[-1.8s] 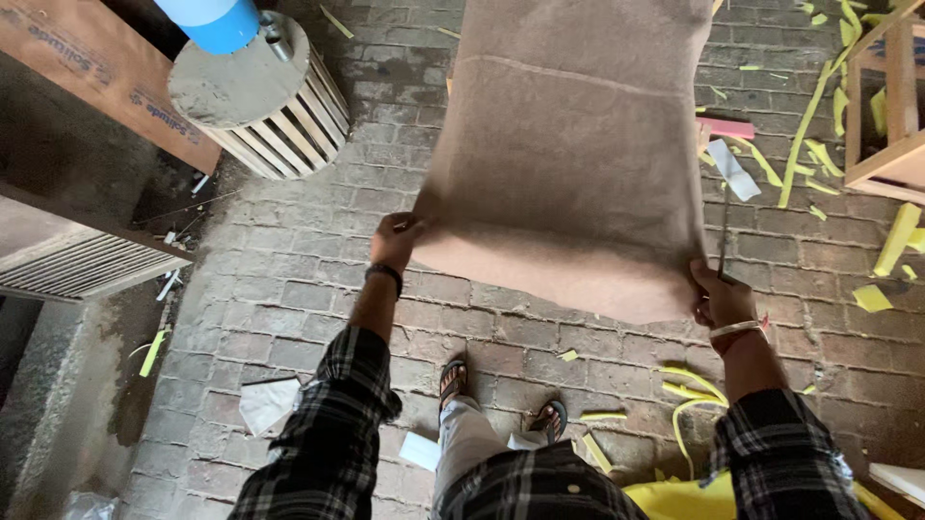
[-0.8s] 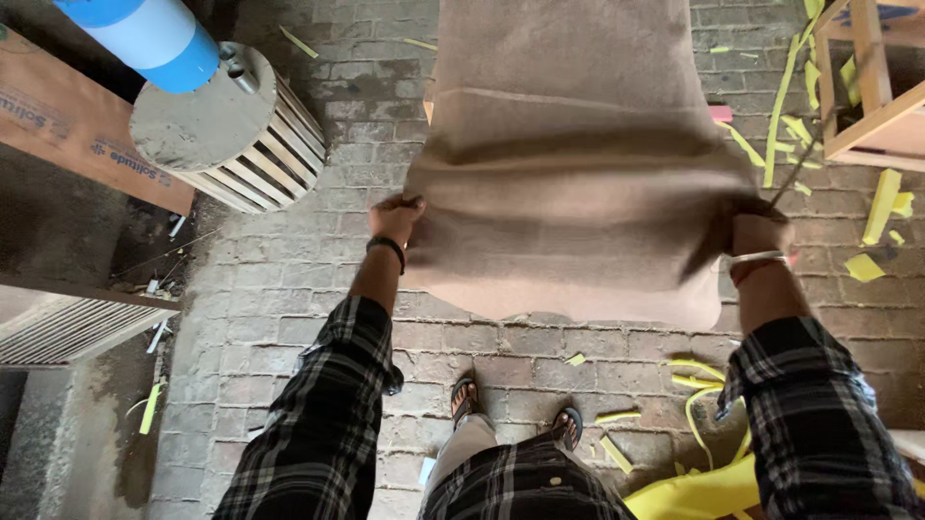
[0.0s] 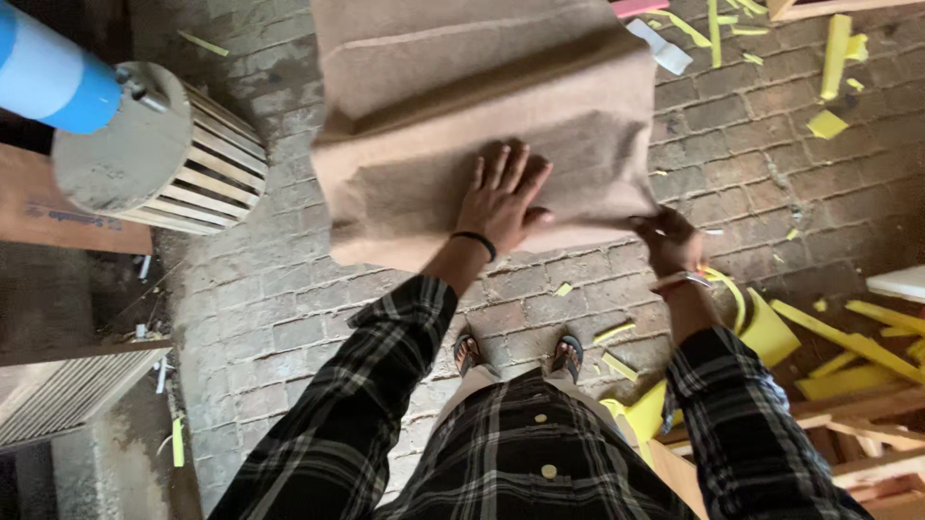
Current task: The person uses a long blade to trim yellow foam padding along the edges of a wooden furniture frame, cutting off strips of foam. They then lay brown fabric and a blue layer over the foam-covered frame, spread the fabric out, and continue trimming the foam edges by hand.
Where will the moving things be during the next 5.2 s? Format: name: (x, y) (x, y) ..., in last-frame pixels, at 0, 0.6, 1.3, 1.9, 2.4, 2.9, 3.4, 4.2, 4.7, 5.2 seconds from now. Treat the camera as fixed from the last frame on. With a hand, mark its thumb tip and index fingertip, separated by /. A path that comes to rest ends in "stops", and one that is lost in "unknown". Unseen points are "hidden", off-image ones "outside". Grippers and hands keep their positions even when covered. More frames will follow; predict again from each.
brown fabric with blue backing: (484, 87) (472, 80) (459, 56) (427, 70) (433, 97) (393, 20) (409, 36) (404, 44) (403, 43) (410, 40)
long metal blade: (687, 74) (671, 122) (612, 224) (569, 297) (459, 289) (454, 330) (455, 297) (465, 361) (462, 349) (460, 358)
left hand: (550, 218)/(546, 163) (498, 229)/(485, 150) (526, 219)/(541, 159) (495, 232)/(525, 184) (400, 246)/(439, 232) (406, 290)/(468, 276) (412, 277)/(471, 277) (404, 287)/(461, 285) (415, 284)/(463, 285) (415, 281)/(466, 286)
right hand: (628, 215)/(637, 209) (618, 186)/(636, 183) (607, 286)/(616, 277) (508, 320)/(510, 307) (416, 283)/(433, 281) (410, 309)/(413, 324) (405, 282)/(407, 290) (415, 321)/(423, 316) stops

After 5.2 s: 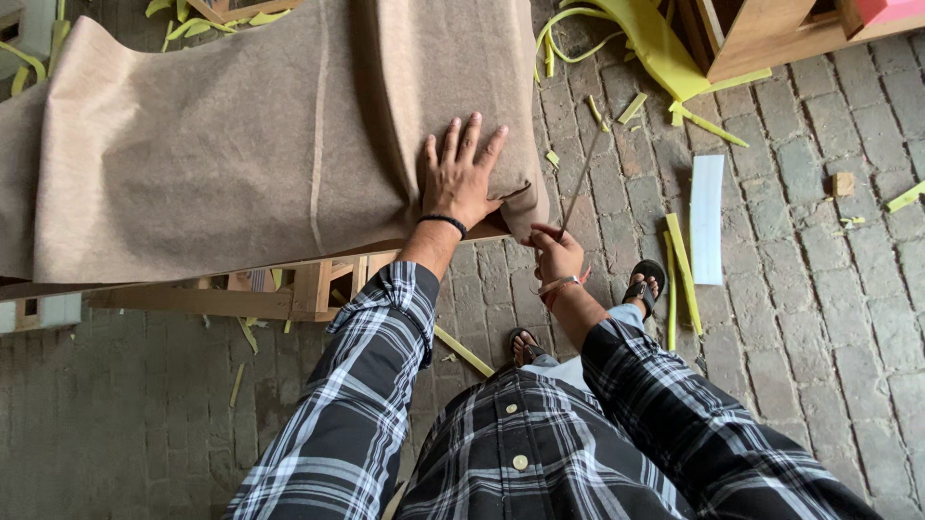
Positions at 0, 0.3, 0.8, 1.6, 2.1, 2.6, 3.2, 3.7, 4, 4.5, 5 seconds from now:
brown fabric with blue backing: (253, 156) (243, 149) (223, 138) (245, 132) (251, 148) (263, 144) (279, 150) (268, 151) (277, 153) (262, 128) (265, 144)
long metal blade: (582, 176) (582, 173) (599, 142) (587, 71) outside (374, 9) (373, 51) (371, 41) (372, 40) (362, 32) (354, 32)
left hand: (496, 204)/(503, 125) (504, 204)/(505, 120) (508, 119)/(481, 71) (473, 2)/outside outside/(465, 14) (450, 40)/(428, 20) (422, 49)/(413, 36) (440, 33)/(432, 32) (402, 34)/(406, 46) (448, 33)/(427, 26) (404, 74)/(364, 76)
right hand: (537, 232)/(534, 224) (541, 233)/(537, 225) (562, 212)/(555, 208) (587, 140)/(578, 141) (569, 52)/(551, 55) (434, 22)/(429, 32) (418, 71)/(419, 83) (414, 67)/(419, 82) (410, 67)/(424, 79) (398, 58)/(398, 72) (397, 61)/(406, 65)

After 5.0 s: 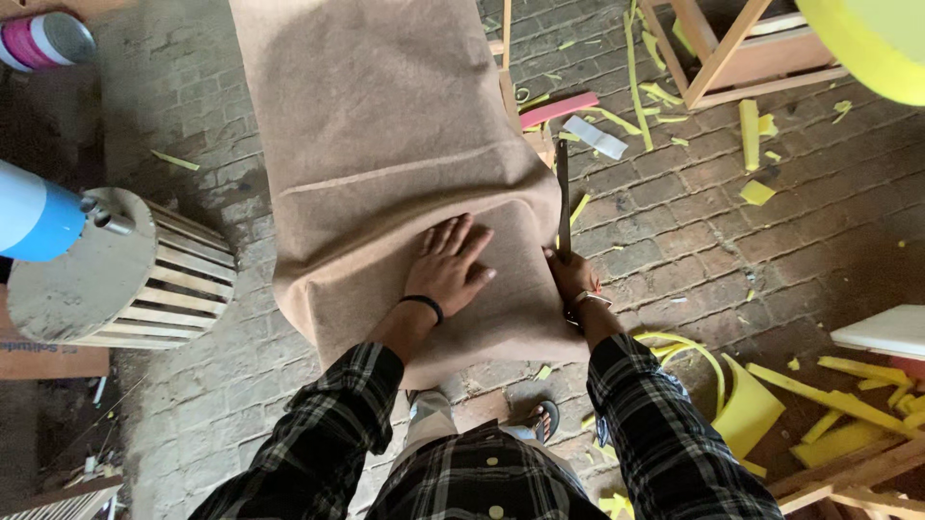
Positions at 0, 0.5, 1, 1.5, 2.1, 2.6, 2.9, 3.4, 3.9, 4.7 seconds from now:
brown fabric with blue backing: (397, 152) (389, 133) (384, 150) (343, 155) (337, 50) outside outside outside outside outside
long metal blade: (564, 195) (572, 189) (658, 197) (413, 197) (558, 81) (582, 23) outside outside outside outside
left hand: (494, 271)/(488, 229) (441, 275)/(429, 237) (424, 279)/(404, 230) (396, 192)/(378, 172) (321, 204)/(285, 188) (453, 29)/(440, 13) outside outside/(242, 2) outside outside
right hand: (541, 248)/(551, 253) (550, 243)/(560, 244) (617, 278)/(626, 261) (437, 272)/(422, 262) (585, 169)/(584, 143) (622, 79)/(611, 83) (597, 19)/(586, 26) outside outside outside

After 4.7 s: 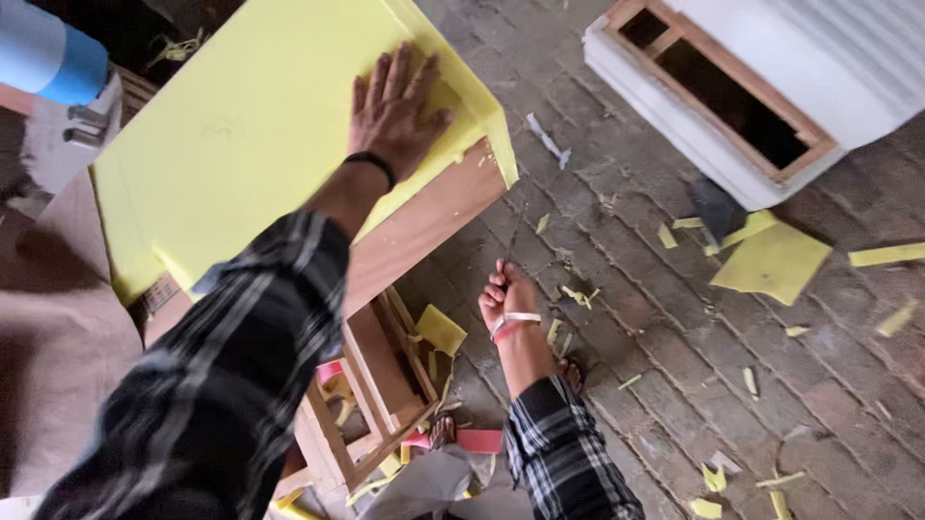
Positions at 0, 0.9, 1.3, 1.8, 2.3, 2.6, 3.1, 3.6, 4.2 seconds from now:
long metal blade: (516, 228) (486, 201) (486, 193) (482, 199) (487, 184) (482, 195) (487, 168) (489, 139) (480, 164)
left hand: (447, 119)/(429, 58) (396, 143)/(383, 80) (398, 142)/(383, 77) (400, 140)/(386, 76) (410, 133)/(394, 70) (414, 133)/(398, 69) (417, 129)/(401, 66) (422, 124)/(405, 63) (423, 123)/(407, 61)
right hand: (507, 255)/(501, 259) (479, 246)/(472, 245) (477, 245)/(472, 245) (475, 242)/(467, 242) (480, 237)/(471, 239) (480, 241)/(469, 243) (485, 233)/(471, 235) (485, 222)/(471, 228) (483, 223)/(471, 226)

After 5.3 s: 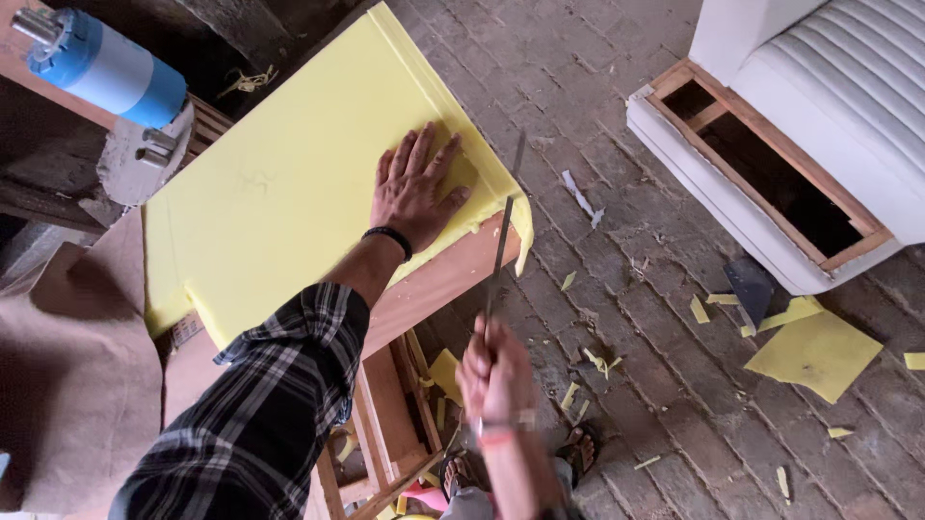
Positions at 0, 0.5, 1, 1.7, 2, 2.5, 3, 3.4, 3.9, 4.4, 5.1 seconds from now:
long metal blade: (506, 224) (539, 196) (531, 205) (513, 199) (521, 163) (494, 194) (441, 259) (440, 249) (383, 316) (360, 330) (365, 288)
left hand: (465, 191)/(455, 133) (476, 190)/(464, 131) (481, 198)/(471, 135) (428, 233)/(428, 177) (430, 228)/(431, 173) (339, 267)/(335, 219) (347, 267)/(340, 217) (332, 282)/(328, 233) (343, 275)/(338, 226) (349, 270)/(345, 222) (329, 244)/(345, 201)
right hand: (502, 312)/(481, 318) (508, 310)/(496, 311) (494, 285)/(487, 290) (469, 298)/(463, 293) (468, 277)/(456, 284) (459, 304)/(441, 299) (402, 336)/(403, 327) (395, 336)/(395, 331) (353, 378)/(347, 373) (330, 389)/(330, 382) (323, 398)/(321, 402)

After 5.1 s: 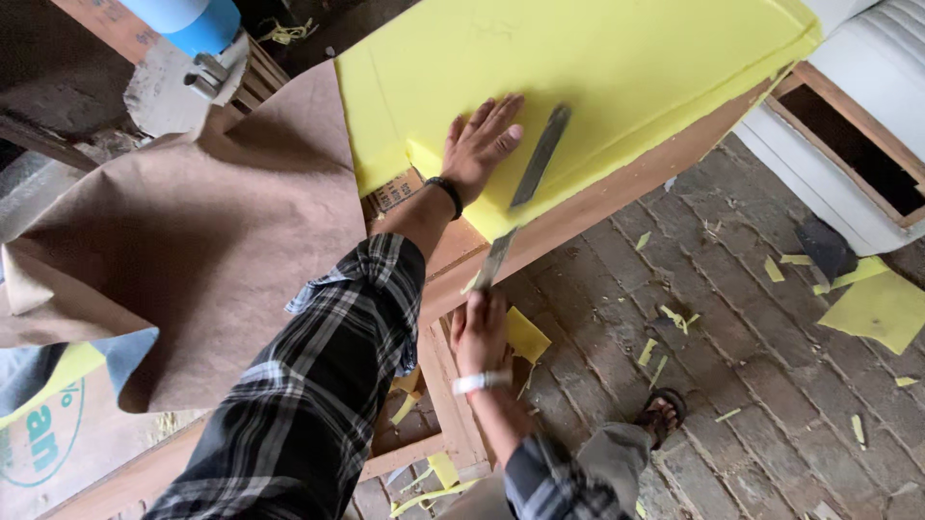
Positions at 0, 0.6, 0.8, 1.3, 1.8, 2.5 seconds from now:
long metal blade: (523, 195) (699, 241) (737, 246) (861, 147) (816, 84) outside
long yellow foam strip: (643, 137) (643, 137) (643, 154) (554, 281) hidden hidden
left hand: (517, 131)/(515, 98) (530, 172)/(516, 123) (557, 223)/(525, 155) (550, 231)/(513, 166) (644, 189)/(633, 146) (691, 100)/(686, 92)
right hand: (468, 312)/(460, 319) (664, 358)/(653, 362) (699, 357)/(688, 362) (824, 267)/(806, 272) (833, 201)/(815, 206) (817, 88)/(812, 84)

